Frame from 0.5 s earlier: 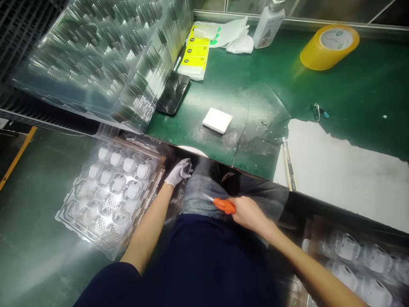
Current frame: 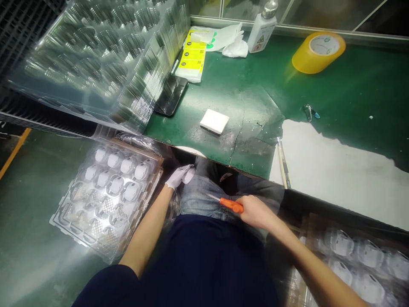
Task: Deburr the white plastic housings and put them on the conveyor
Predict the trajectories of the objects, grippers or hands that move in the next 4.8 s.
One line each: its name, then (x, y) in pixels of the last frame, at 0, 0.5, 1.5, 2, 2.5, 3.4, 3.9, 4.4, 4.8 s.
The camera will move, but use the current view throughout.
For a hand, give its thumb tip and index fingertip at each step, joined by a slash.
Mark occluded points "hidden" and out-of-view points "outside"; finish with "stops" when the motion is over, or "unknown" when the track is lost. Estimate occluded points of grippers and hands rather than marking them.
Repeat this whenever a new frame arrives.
white plastic housing: (189, 175) (184, 163) (187, 166) (183, 162) (191, 170) (226, 203) (236, 199) (234, 201) (229, 202)
orange air blow gun: (231, 205) (238, 204) (238, 202) (235, 205) (240, 203) (241, 200) stops
left hand: (189, 164)/(191, 164) (184, 157)/(186, 157) (190, 166)/(188, 165) (181, 153)/(184, 154) unknown
right hand: (244, 210)/(239, 214) (248, 213)/(243, 218) (249, 212)/(242, 216) (245, 216)/(239, 218) (245, 214)/(235, 213) (231, 199)/(221, 186) (237, 210)/(241, 183) (262, 213)/(247, 188) (258, 197)/(243, 182)

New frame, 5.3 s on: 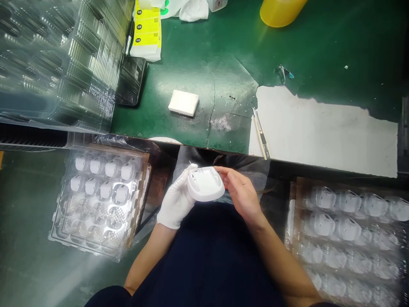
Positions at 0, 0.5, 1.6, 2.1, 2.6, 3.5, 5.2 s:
white plastic housing: (206, 183) (209, 184) (217, 208) (395, 243) (380, 234) stops
orange air blow gun: (223, 180) (223, 180) (223, 180) (228, 186) (234, 194) (195, 214) (187, 203)
left hand: (189, 171)/(191, 165) (190, 173)/(192, 166) (228, 201)/(229, 193) (226, 187)/(215, 177) (234, 198)/(230, 187) (222, 214)/(225, 212) (221, 190)/(221, 188)
right hand: (227, 170)/(212, 170) (225, 170)/(212, 172) (240, 205)/(230, 190) outside (403, 229)/(405, 229) (239, 195)/(251, 202) (244, 184)/(254, 192)

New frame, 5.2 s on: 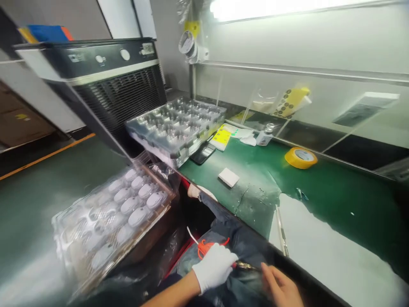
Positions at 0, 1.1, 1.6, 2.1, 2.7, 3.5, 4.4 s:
white plastic housing: hidden outside (250, 255) (217, 238) stops
orange air blow gun: (208, 248) hidden (238, 240) stops
utility knife: (282, 231) (282, 231) (282, 231) (281, 219) (228, 254) (228, 257) (243, 266)
right hand: (260, 263)/(266, 287) outside (261, 272)/(260, 226) (283, 226)/(281, 220) (232, 261)/(227, 241) (230, 267)/(227, 244) (236, 262)/(237, 248)

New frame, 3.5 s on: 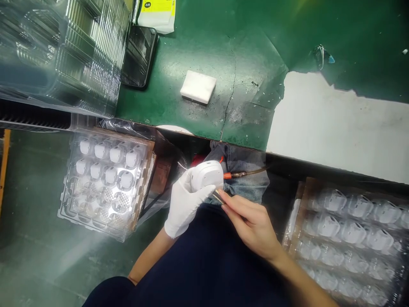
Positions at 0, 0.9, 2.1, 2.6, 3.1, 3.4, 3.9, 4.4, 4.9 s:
white plastic housing: (207, 176) (209, 177) (212, 175) (211, 177) (213, 177) (216, 181) (212, 179) stops
utility knife: (220, 198) (240, 194) (222, 195) (220, 196) (224, 196) (243, 180) (237, 188) (224, 200) (223, 200)
left hand: (216, 185)/(209, 166) (215, 182)/(207, 167) (218, 182)/(214, 164) (216, 181)/(214, 166) (219, 184)/(214, 166) (203, 170)/(216, 165) (221, 188)/(212, 175) (223, 188)/(208, 180) (224, 189)/(213, 175)
right hand: (225, 206)/(214, 190) (231, 195)/(230, 181) (228, 201)/(220, 187) (227, 205)/(217, 190) (232, 204)/(222, 191) (231, 186)/(237, 176) (239, 195)/(235, 178) (232, 207)/(225, 194) (230, 210)/(224, 196)

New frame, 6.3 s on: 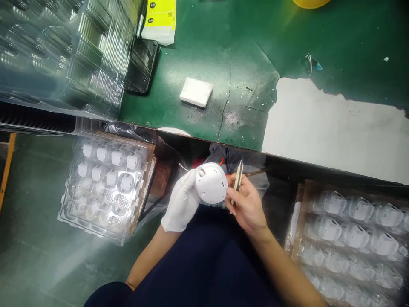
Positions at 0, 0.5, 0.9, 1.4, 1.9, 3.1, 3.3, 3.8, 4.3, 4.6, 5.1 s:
white plastic housing: (211, 182) (207, 185) (204, 183) (199, 180) (194, 178) (195, 183) (184, 177) (170, 167) (180, 175) (186, 177) (183, 163)
orange air blow gun: (225, 172) (225, 172) (225, 172) (225, 172) (225, 172) (225, 172) (225, 172) (198, 181) (222, 188) (232, 190) (233, 195)
utility knife: (238, 180) (240, 176) (208, 198) (206, 198) (211, 191) (312, 121) (308, 117) (307, 124) stops
left hand: (195, 168)/(208, 167) (226, 210)/(214, 165) unknown
right hand: (227, 186)/(228, 180) (235, 178)/(229, 174) (217, 203)/(204, 193) (216, 202)/(202, 193) (217, 196)/(207, 186) (295, 132)/(299, 129) (297, 133)/(313, 117) (223, 175)/(215, 174) (250, 188)/(245, 191) (259, 190)/(253, 197) (259, 197)/(249, 200)

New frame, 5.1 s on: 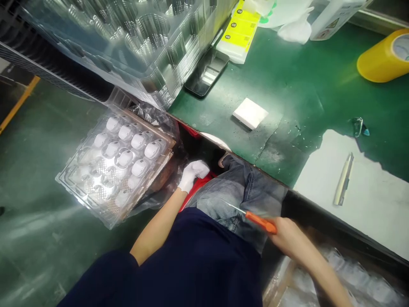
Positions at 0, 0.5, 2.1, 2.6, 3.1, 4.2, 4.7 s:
white plastic housing: (201, 169) (199, 165) (206, 174) (207, 173) (187, 162) (246, 208) (251, 204)
orange air blow gun: (261, 222) (261, 216) hidden hidden (253, 199) (252, 187) (252, 187)
left hand: (201, 165)/(200, 163) (200, 159)/(200, 159) (204, 177)/(203, 175) (202, 166)/(207, 164) (196, 165)/(190, 160) (241, 190)/(244, 188) (253, 214)/(245, 201)

